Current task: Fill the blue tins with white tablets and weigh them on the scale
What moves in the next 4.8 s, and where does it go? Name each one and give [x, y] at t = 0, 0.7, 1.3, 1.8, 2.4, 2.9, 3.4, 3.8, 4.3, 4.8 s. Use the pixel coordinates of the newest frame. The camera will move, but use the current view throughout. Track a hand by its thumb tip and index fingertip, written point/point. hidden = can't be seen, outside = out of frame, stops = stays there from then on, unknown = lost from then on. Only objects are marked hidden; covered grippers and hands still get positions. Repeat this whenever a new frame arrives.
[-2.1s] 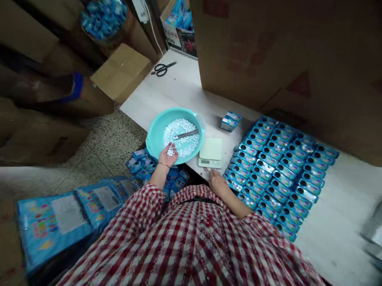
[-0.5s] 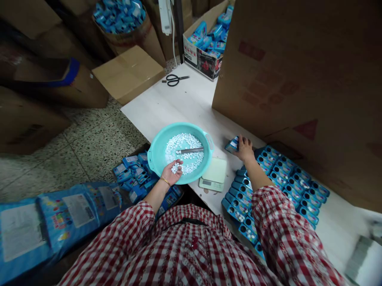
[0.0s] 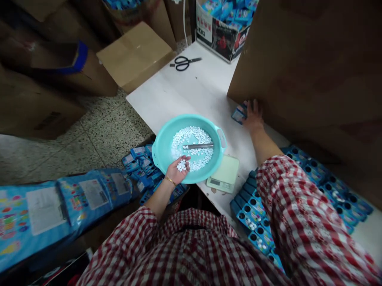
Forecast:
blue tin: hidden [244, 219] [228, 198] [228, 181] [228, 181] [228, 181] [228, 181] [229, 179] [224, 186] [229, 190]
handful of white tablets: [181, 165] [184, 165] [183, 167] [184, 193] [195, 204] [198, 198] [188, 158] hidden hidden hidden
left hand: [182, 159]/[185, 157] [184, 159]/[188, 157] [183, 160]/[186, 160] [193, 187]/[193, 188] [203, 197]/[202, 201] [203, 193]/[207, 194] [185, 149]/[186, 148] [208, 171]/[213, 173] [212, 171]/[219, 173] [218, 173]/[223, 176]
right hand: [244, 110]/[251, 103] [242, 231]/[240, 218] [232, 207]/[225, 198] [213, 202]/[209, 194] [198, 210]/[197, 203] [232, 194]/[232, 185] [231, 183]/[226, 177] [233, 186]/[236, 175] [214, 198]/[207, 187] [218, 203]/[212, 195]

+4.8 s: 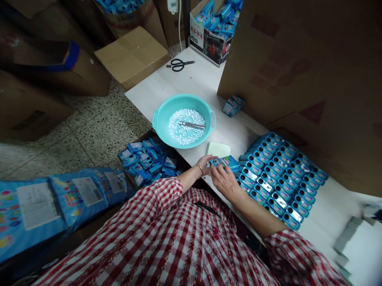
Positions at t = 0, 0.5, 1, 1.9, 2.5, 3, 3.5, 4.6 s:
blue tin: [223, 163] [226, 162] [225, 154] [246, 119] stops
handful of white tablets: hidden [212, 162] [198, 159] [195, 184] [197, 180] [199, 172] hidden [196, 180]
left hand: [212, 155]/[217, 157] [215, 156]/[218, 157] [199, 153]/[202, 153] [199, 177]/[202, 177] [202, 175]/[202, 176] [202, 166]/[207, 166] unknown
right hand: [215, 174]/[209, 169] [221, 170]/[217, 167] [227, 157]/[229, 152] [200, 186]/[198, 182] [200, 185]/[198, 183] [223, 155]/[220, 153] [197, 186]/[192, 183] [223, 154]/[219, 152]

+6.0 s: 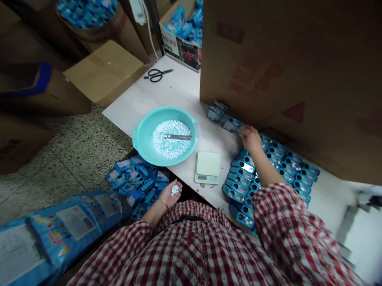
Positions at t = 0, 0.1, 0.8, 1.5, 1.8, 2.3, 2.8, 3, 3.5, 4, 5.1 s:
blue tin: [233, 195] [233, 195] [210, 168] stops
handful of white tablets: [175, 190] [176, 191] [186, 189] [184, 200] [186, 200] [191, 185] [182, 189] [182, 190] [182, 191] [183, 193] [192, 198]
left hand: [177, 182]/[178, 185] [178, 182]/[179, 185] [189, 180]/[190, 184] [188, 191]/[190, 192] [191, 191]/[192, 193] [194, 178]/[200, 178] [185, 183]/[189, 181] [186, 183]/[189, 182] [185, 185]/[189, 183] [186, 186]/[191, 185] [198, 195]/[203, 188]
right hand: [241, 139]/[240, 134] [239, 164]/[239, 160] [210, 173]/[207, 172] [191, 201]/[184, 198] [194, 201]/[188, 197] [207, 171]/[204, 168] [211, 174]/[206, 168] [210, 172]/[206, 167] [214, 175]/[209, 170] [221, 183]/[219, 175] [203, 195]/[199, 192]

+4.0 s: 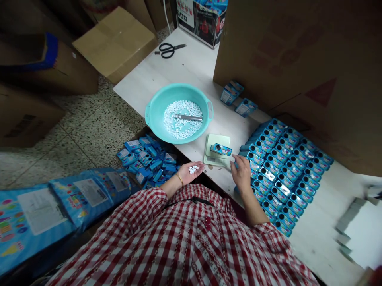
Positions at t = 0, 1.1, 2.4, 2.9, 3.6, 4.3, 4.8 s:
handful of white tablets: [193, 169] [202, 173] [196, 178] [198, 176] [196, 173] [198, 178] [198, 172]
left hand: [196, 163]/[201, 162] [208, 172]/[213, 165] [201, 168]/[209, 170] [202, 169]/[208, 171] [199, 165]/[206, 167] [202, 167]/[207, 171] [202, 163]/[208, 166]
right hand: [232, 161]/[231, 154] [213, 172]/[209, 169] unknown

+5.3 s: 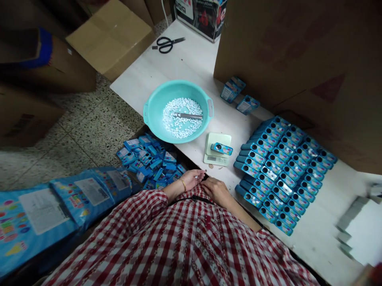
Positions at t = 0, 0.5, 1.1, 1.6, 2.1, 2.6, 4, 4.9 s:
blue tin: [221, 149] [221, 149] [222, 148] [238, 120] [244, 113] stops
blue tin: [245, 169] [245, 169] [245, 169] [245, 169] [246, 169] [221, 153] [219, 148] [219, 148]
handful of white tablets: hidden hidden hidden hidden hidden hidden [192, 134] [191, 150]
left hand: [201, 174]/[204, 172] [205, 175]/[208, 172] [213, 157]/[215, 149] [198, 160]/[198, 154] [194, 166]/[195, 159] [200, 167]/[201, 164] [198, 129]/[197, 129] [181, 146]/[187, 143]
right hand: [203, 187]/[199, 186] [208, 180]/[205, 179] [218, 157]/[214, 152] [238, 124]/[240, 118] [248, 164]/[248, 162] [225, 158]/[222, 158] [245, 180]/[243, 176] [179, 155]/[173, 148]

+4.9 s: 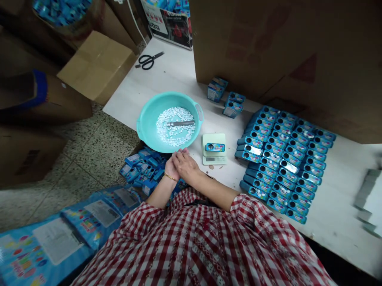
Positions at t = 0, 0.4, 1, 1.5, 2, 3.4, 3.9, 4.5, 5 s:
handful of white tablets: [187, 155] [187, 164] [192, 162] [188, 160] [185, 162] [200, 165] [196, 180] [200, 171] [195, 171]
left hand: [177, 153]/[182, 149] [190, 156]/[195, 154] [192, 157]/[196, 155] [187, 156]/[189, 153] [185, 157]/[187, 155] [200, 158]/[207, 157] [201, 172]/[207, 171] [202, 164]/[207, 162] [196, 164]/[202, 163]
right hand: [175, 162]/[169, 157] [190, 165]/[187, 164] [213, 148]/[207, 146] [231, 149]/[226, 147] [214, 151]/[205, 148] [213, 149]/[210, 146] [201, 185]/[196, 179] [205, 172]/[201, 171] [216, 151]/[212, 148]

